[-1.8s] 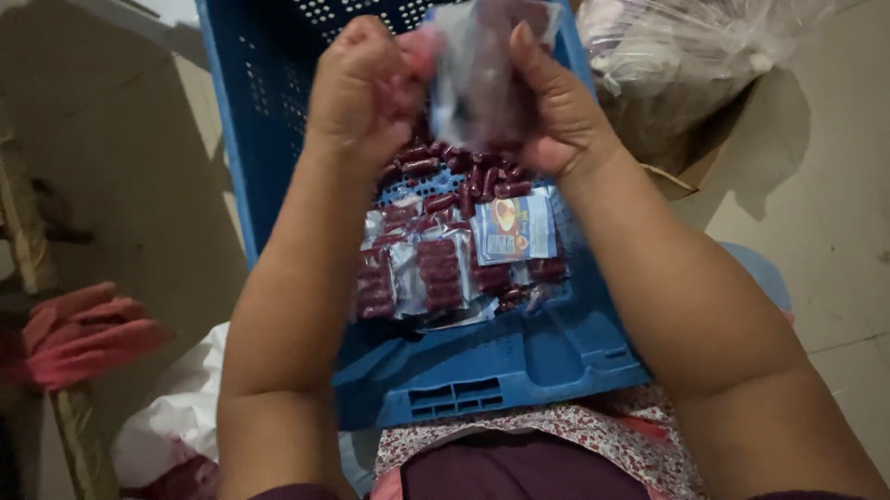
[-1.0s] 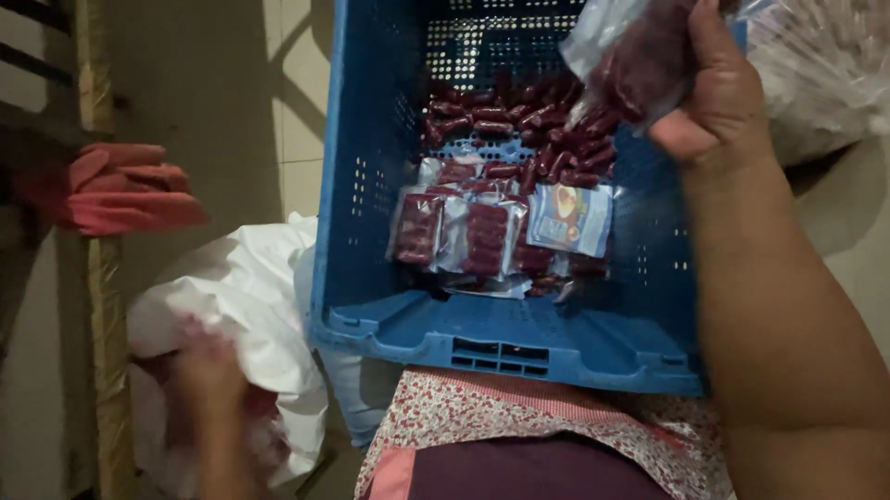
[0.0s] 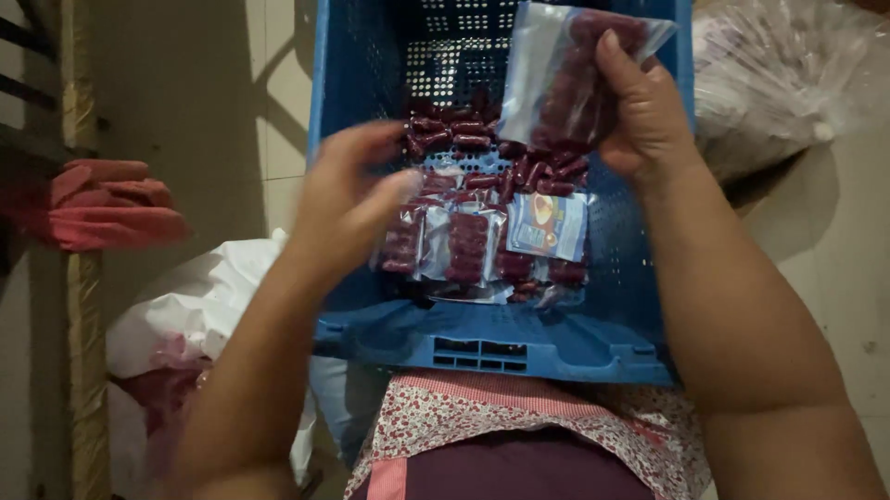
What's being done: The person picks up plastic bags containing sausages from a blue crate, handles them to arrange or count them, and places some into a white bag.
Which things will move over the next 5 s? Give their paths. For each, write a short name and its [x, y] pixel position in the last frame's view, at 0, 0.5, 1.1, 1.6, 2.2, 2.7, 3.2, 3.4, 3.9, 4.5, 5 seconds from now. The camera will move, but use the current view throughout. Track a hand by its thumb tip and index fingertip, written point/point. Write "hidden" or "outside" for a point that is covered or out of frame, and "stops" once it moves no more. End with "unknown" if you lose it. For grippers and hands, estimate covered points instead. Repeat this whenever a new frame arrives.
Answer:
clear plastic pack of red sausages: [573, 81] [536, 86] [455, 217] stops
sausage pouch with blue and red label: [547, 226] [547, 226] [547, 226] [551, 224] [518, 122] [537, 109] [587, 65] [565, 117] [558, 125] [560, 141] [564, 151]
small red sausage: hidden hidden hidden hidden hidden hidden hidden hidden hidden [487, 96] [572, 101]
left hand: [410, 178]/[398, 127] [518, 99]/[505, 107] [403, 225]/[405, 216] [547, 226]/[516, 206] [482, 137]/[484, 130] [486, 126]/[497, 79] [586, 106]/[564, 81] [563, 101]/[555, 99] [526, 136]/[520, 135] [509, 103]/[507, 93] [565, 111]/[569, 90]
right hand: [601, 41]/[594, 34] [601, 40]/[587, 41] [632, 52]/[628, 48] [620, 35]/[603, 37] [603, 44]/[589, 57] [577, 85]/[572, 70] [580, 70]/[594, 67] [563, 84]/[585, 77] [596, 92]/[586, 71] [590, 100]/[587, 89] [576, 95]/[572, 94]

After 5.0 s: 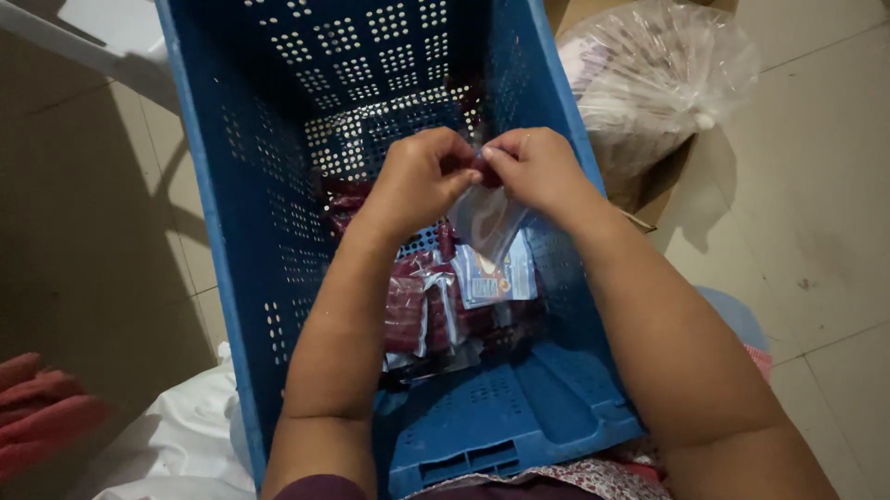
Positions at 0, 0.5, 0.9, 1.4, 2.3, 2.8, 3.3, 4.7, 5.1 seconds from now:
sausage pouch with blue and red label: [487, 215] [489, 204] [488, 210] [483, 189] [522, 96] [534, 71] [514, 76] [502, 113] [509, 112]
small red sausage: hidden hidden hidden hidden hidden hidden [356, 92] [474, 131] hidden
left hand: [476, 179]/[473, 159] [479, 164]/[473, 162] [479, 165]/[468, 167] [492, 184]/[475, 164] [459, 79]/[467, 83] [393, 211]/[393, 208] [354, 105]/[344, 86] [493, 140]/[482, 147] [381, 153]/[386, 165]
right hand: [481, 155]/[478, 152] [479, 176]/[475, 161] [491, 189]/[492, 184] [481, 164]/[477, 156] [529, 109]/[530, 126] [533, 109]/[520, 96] [554, 62]/[513, 74] [511, 108]/[492, 108] [569, 68]/[514, 81]

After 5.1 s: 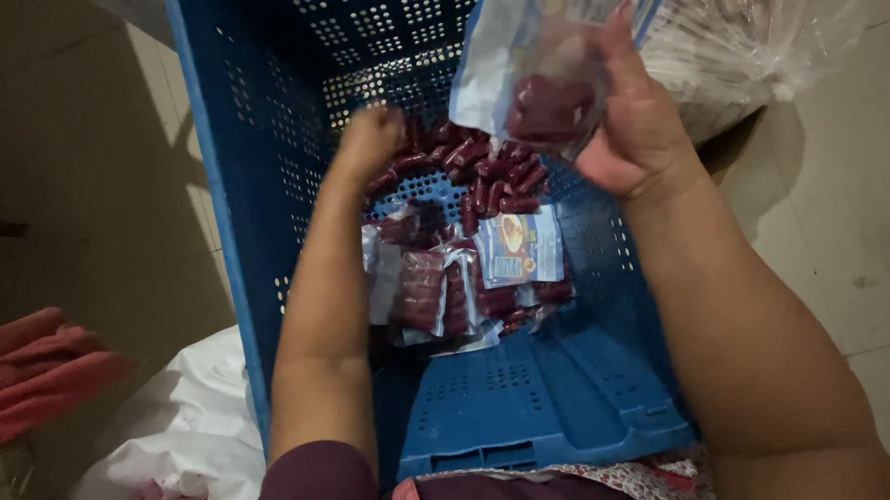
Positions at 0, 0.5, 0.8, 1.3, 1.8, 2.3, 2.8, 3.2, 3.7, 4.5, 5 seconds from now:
sausage pouch with blue and red label: [542, 76] [557, 43] [546, 54] [504, 89] [563, 61] [550, 57] [546, 62] [525, 69] [514, 107] [553, 76] [567, 70]
small red sausage: hidden [404, 154] [391, 74] [457, 92] [532, 69] hidden hidden hidden hidden hidden hidden
small red sausage: hidden hidden hidden hidden hidden hidden [414, 141] [423, 78] [482, 95] [525, 51] hidden
left hand: [397, 117]/[403, 130] [418, 156]/[408, 150] [395, 76]/[379, 43] [489, 106]/[470, 83] [521, 67]/[505, 73] [415, 125]/[413, 134] [418, 154]/[409, 146] [413, 88]/[408, 68] [490, 106]/[472, 116] [528, 78]/[525, 74] [522, 63]/[528, 44]
right hand: [624, 19]/[551, 35] [631, 4]/[560, 26] [612, 11]/[547, 22] [530, 64]/[503, 76] [589, 35]/[550, 23] [638, 3]/[551, 42] [625, 8]/[544, 47] [570, 30]/[527, 55] [517, 87]/[514, 86] [578, 41]/[544, 33] [596, 34]/[550, 18]

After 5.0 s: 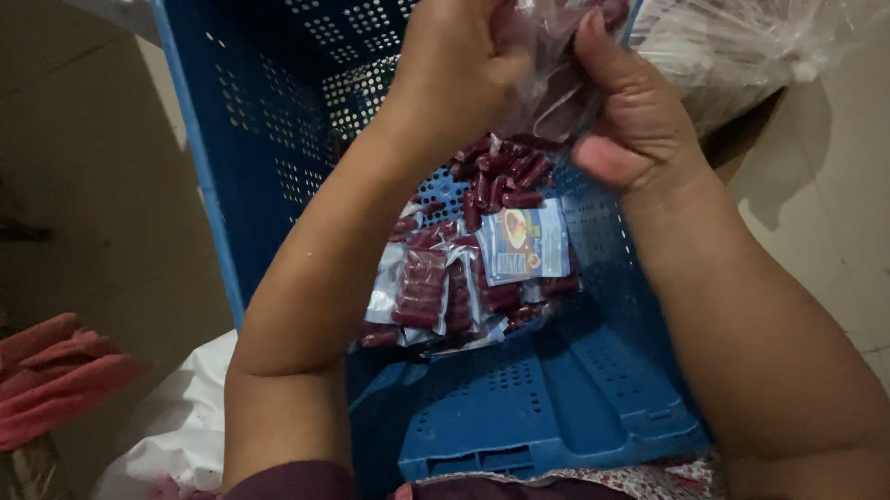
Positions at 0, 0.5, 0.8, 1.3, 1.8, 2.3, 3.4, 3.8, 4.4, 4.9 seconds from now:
sausage pouch with blue and red label: [563, 62] [542, 77] [557, 61] [535, 53] [522, 67] [509, 91] [515, 93] [513, 93] [503, 105] [507, 91]
small red sausage: hidden hidden hidden hidden [432, 55] [475, 73] hidden hidden hidden hidden
left hand: [516, 57]/[520, 37] [475, 3]/[463, 26] [381, 150]/[374, 156] [378, 182]/[371, 179] [410, 50]/[402, 35] [499, 71]/[479, 70] [504, 83]/[486, 79] [451, 77]/[452, 91] [470, 80]/[448, 97] [475, 79]/[463, 75]
right hand: [590, 24]/[544, 8] [593, 30]/[548, 18] outside/[580, 0] [596, 5]/[559, 13] [553, 17]/[525, 29] [518, 46]/[505, 52] [528, 49]/[508, 61] [565, 6]/[500, 34] [579, 5]/[477, 44] [507, 84]/[497, 61]

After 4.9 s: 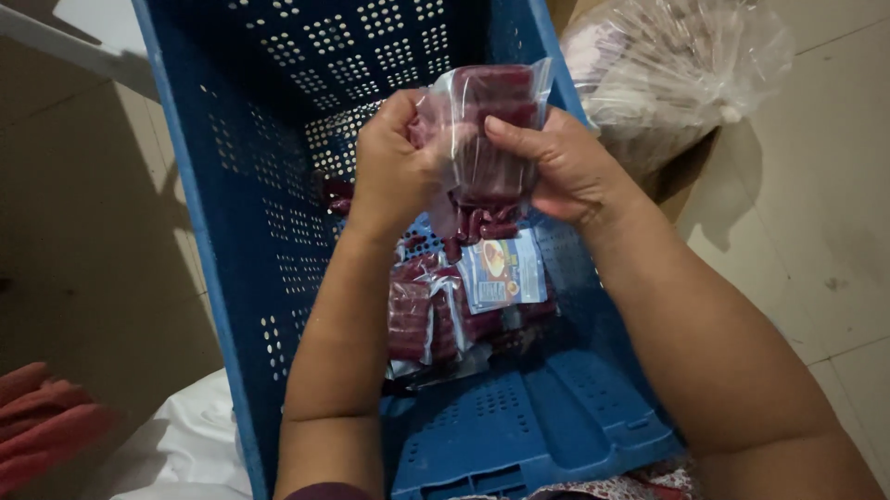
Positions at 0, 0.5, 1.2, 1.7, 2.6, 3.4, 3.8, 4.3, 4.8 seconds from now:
sausage pouch with blue and red label: [487, 135] [490, 135] [499, 123] [512, 103] [515, 103] [485, 175] [451, 226] [463, 208] [455, 209]
red sausage with loose pink casing: hidden hidden hidden hidden [433, 204] [348, 166] [353, 186] [352, 183] [398, 216]
left hand: [458, 124]/[446, 121] [447, 122]/[421, 146] [430, 131]/[401, 117] [455, 188]/[447, 177] [448, 211]/[430, 206] [340, 192]/[337, 159] [336, 205]/[345, 170] [329, 200]/[348, 171] [391, 237]/[380, 204]
right hand: [487, 128]/[476, 108] [490, 123]/[474, 113] [517, 96]/[485, 90] [574, 51]/[517, 53] [581, 44]/[520, 49] [542, 109]/[484, 119] [497, 164]/[444, 173] [520, 143]/[462, 153] [512, 145]/[450, 156]

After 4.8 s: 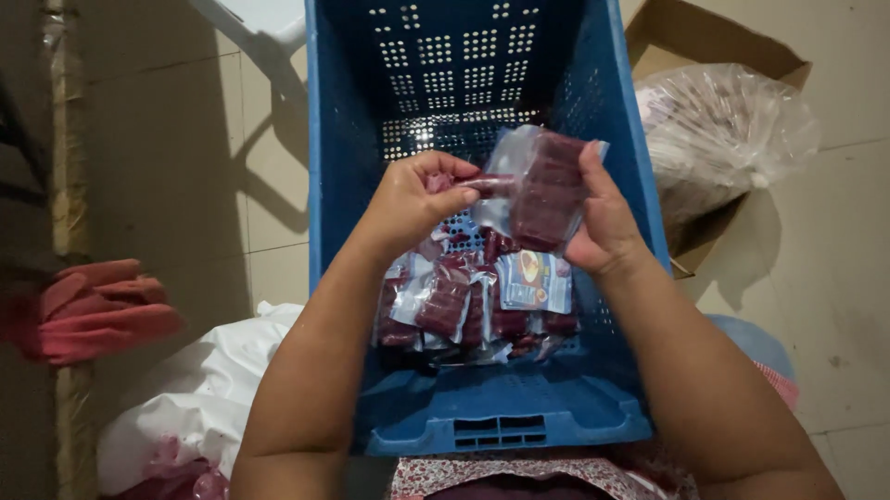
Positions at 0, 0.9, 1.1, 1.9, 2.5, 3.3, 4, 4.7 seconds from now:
sausage pouch with blue and red label: [535, 187] [557, 175] [575, 168] [579, 176] [593, 182] [528, 195] [501, 223] [441, 254]
red sausage with loose pink casing: [487, 186] [320, 223] [405, 244] [171, 472] hidden hidden hidden hidden
left hand: [478, 201]/[473, 175] [304, 228]/[286, 213] [396, 239]/[384, 222] [153, 480]/[171, 474] [178, 476]/[170, 470] [456, 246]/[410, 183] [456, 171]/[453, 177] [448, 246]/[433, 242]
right hand: [595, 142]/[540, 146] [606, 138]/[558, 125] [628, 133]/[578, 115] [613, 140]/[578, 119] [627, 131]/[607, 128] [556, 170]/[541, 158] [521, 195]/[503, 190] [576, 152]/[572, 146]

